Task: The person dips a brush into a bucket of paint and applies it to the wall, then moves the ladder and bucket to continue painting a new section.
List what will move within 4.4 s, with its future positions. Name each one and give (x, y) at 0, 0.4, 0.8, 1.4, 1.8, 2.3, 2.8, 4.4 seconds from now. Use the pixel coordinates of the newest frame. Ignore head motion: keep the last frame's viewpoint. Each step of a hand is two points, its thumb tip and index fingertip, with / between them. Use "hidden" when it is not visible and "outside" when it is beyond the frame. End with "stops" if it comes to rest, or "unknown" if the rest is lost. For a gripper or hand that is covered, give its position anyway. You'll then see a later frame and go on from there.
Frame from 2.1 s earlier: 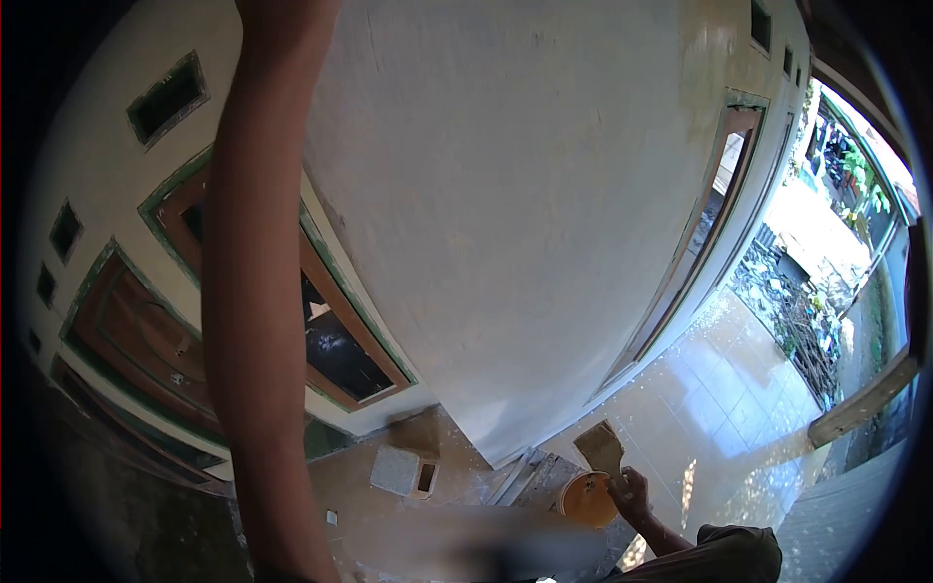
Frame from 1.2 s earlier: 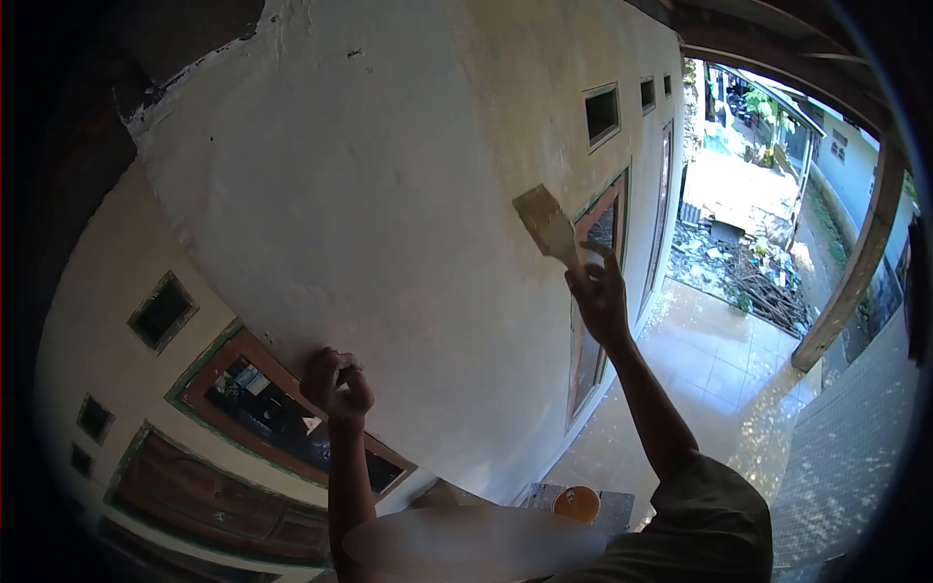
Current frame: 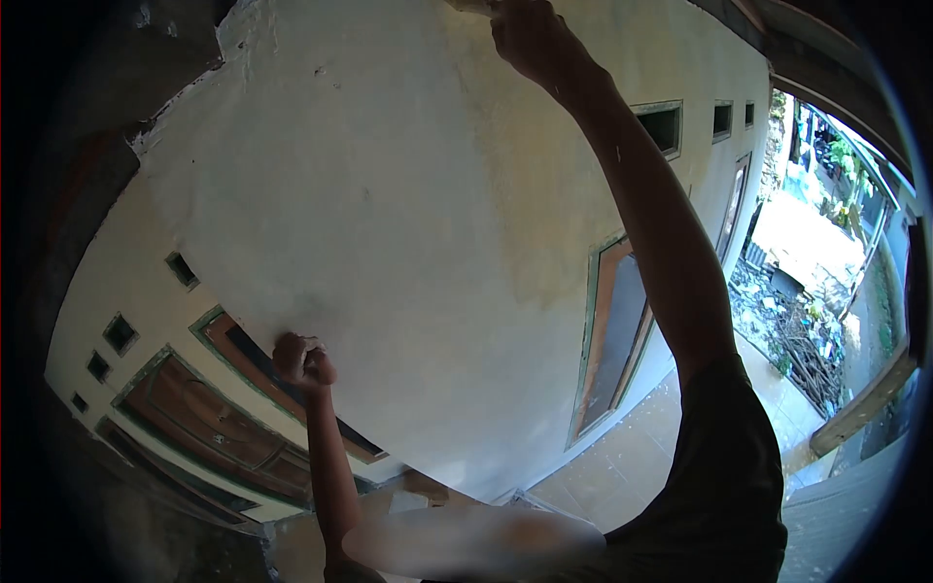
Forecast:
wide paintbrush: (471, 4) (522, 191) (536, 285) outside (517, 181) (551, 281) outside hidden
right hand: (505, 26)/(508, 18) (547, 236)/(541, 214) (564, 294)/(560, 281) outside (550, 226)/(539, 209) (580, 282)/(572, 273) outside outside

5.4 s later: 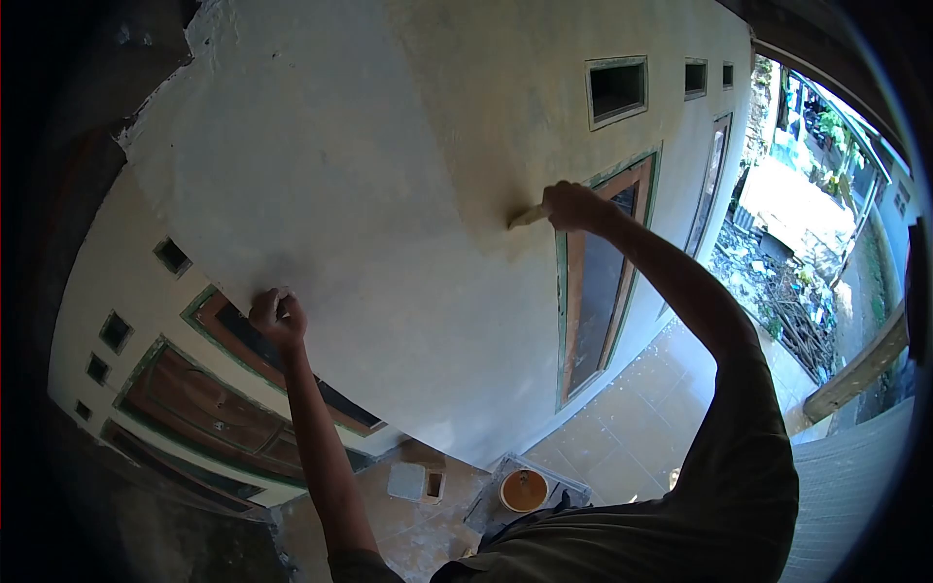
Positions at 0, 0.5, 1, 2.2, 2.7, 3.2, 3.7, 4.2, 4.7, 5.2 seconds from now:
wide paintbrush: (528, 217) (476, 36) hidden (512, 170) (526, 176) (538, 181) (502, 161) outside (522, 292) (462, 99)
right hand: (558, 220)/(552, 207) (509, 29)/(507, 17) unknown

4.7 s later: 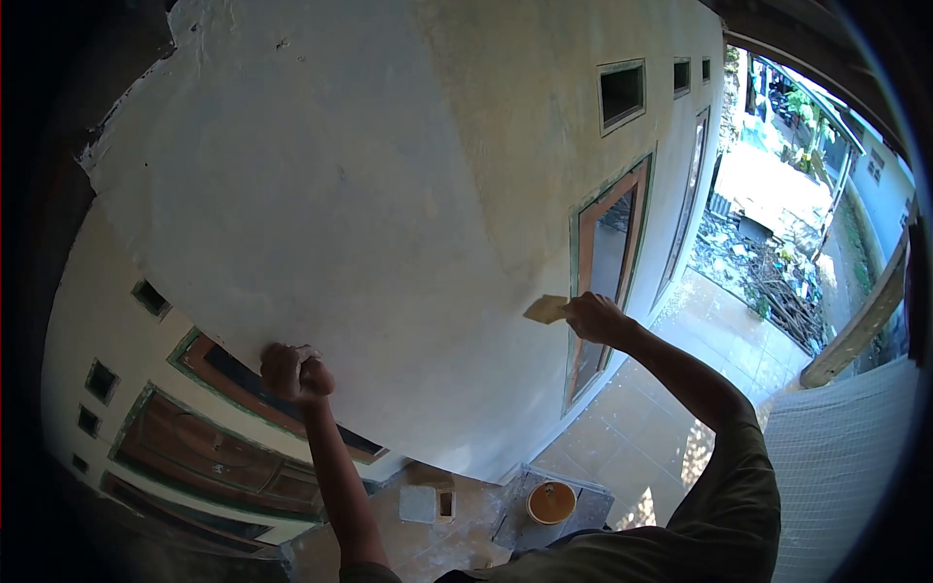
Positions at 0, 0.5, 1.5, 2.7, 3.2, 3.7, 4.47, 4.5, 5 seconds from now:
wide paintbrush: (550, 309) (497, 107) (562, 373) (543, 500) (543, 501) (541, 501) (539, 498) (537, 497) (523, 486)
orange paint bucket: (551, 503) (551, 503) (551, 503) (551, 503) (551, 503) (551, 503) (545, 492) (543, 491) (527, 480)
left hand: (300, 353)/(314, 355) (307, 360)/(316, 360) (295, 351)/(299, 352) (286, 402)/(281, 400) (302, 442)/(294, 437) (468, 477)/(455, 473) (528, 503)/(526, 504) (526, 502)/(524, 503) (510, 494)/(506, 492)
right hand: (570, 309)/(565, 299) (536, 102)/(528, 88) (580, 384)/(581, 381) (545, 511)/(546, 508) (541, 508)/(544, 509) (542, 515)/(541, 493) (543, 507)/(545, 505) (542, 506)/(544, 504) (530, 494)/(530, 493)

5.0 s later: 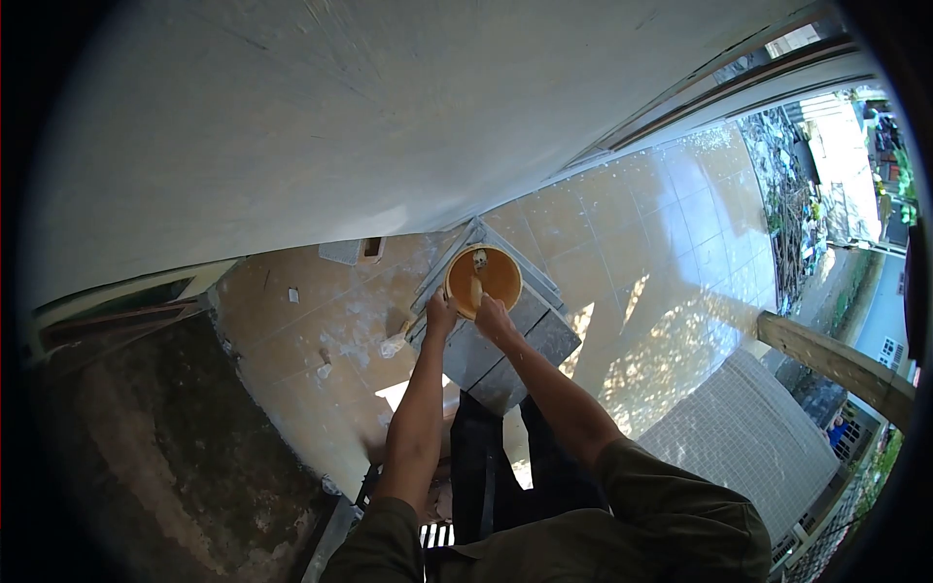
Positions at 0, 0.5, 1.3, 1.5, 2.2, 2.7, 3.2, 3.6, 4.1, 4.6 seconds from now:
wide paintbrush: (475, 290) (475, 294) (486, 302) (495, 306) (514, 320) (525, 333) (544, 348) (553, 355) hidden hidden
left hand: (453, 296)/(448, 288) (454, 307)/(449, 298) (461, 307)/(456, 305) (453, 308)/(450, 305) (452, 312)/(444, 312) (368, 324)/(363, 304) unknown
right hand: (482, 309)/(482, 305) (481, 311)/(482, 309) (496, 323)/(497, 314) (512, 342)/(513, 325) (529, 358)/(530, 350) (540, 365)/(547, 352) (556, 380)/(563, 369) (567, 393)/(574, 377) unknown

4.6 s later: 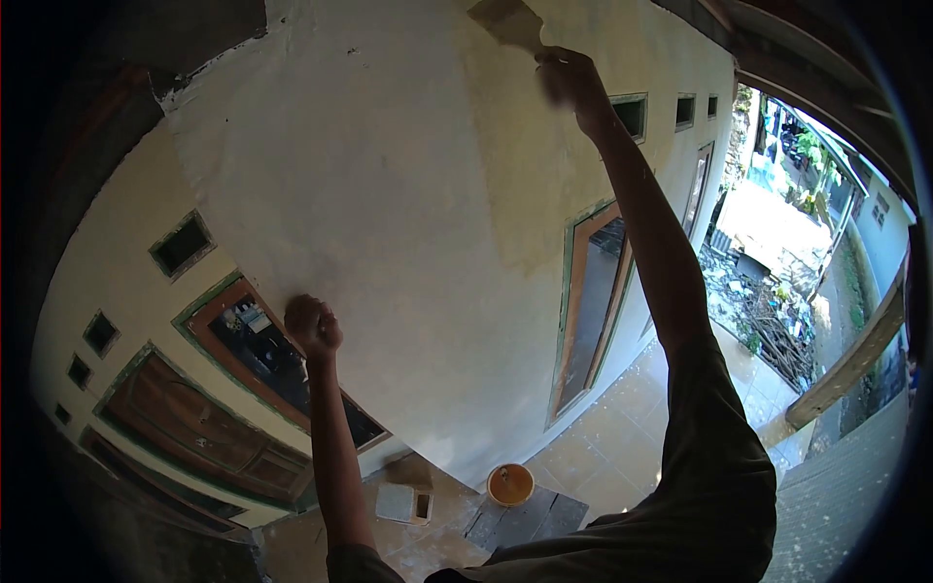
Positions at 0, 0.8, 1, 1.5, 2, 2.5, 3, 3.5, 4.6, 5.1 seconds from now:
wide paintbrush: (512, 23) outside (488, 48) (536, 262) outside (508, 183) (516, 66) outside (515, 120) (493, 26)
right hand: (538, 60)/(530, 60) (508, 16)/(509, 8) (521, 72)/(523, 63) (564, 252)/(552, 243) (516, 6)/outside (540, 204)/(534, 199) (548, 87)/(548, 76) outside (540, 129)/(538, 116) (512, 40)/(518, 33)

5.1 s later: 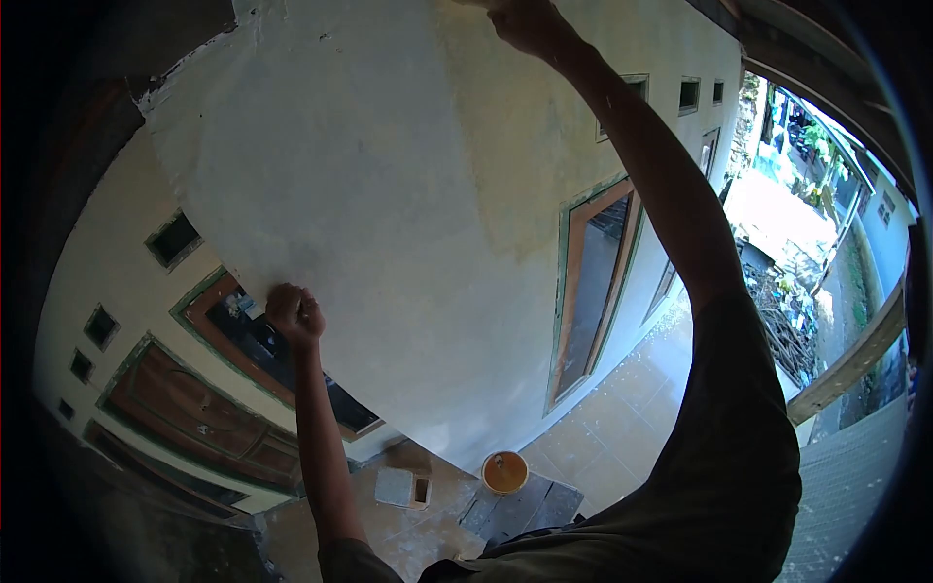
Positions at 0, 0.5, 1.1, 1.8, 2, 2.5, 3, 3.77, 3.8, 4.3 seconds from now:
wide paintbrush: (477, 3) (526, 275) (495, 5) (500, 184) (527, 294) (480, 104) (501, 166) (523, 243) (519, 237) hidden
right hand: (496, 17)/(503, 9) (549, 285)/(544, 278) (528, 41)/(531, 34) (529, 220)/(524, 206) (545, 296)/(543, 292) (514, 106)/(510, 93) unknown

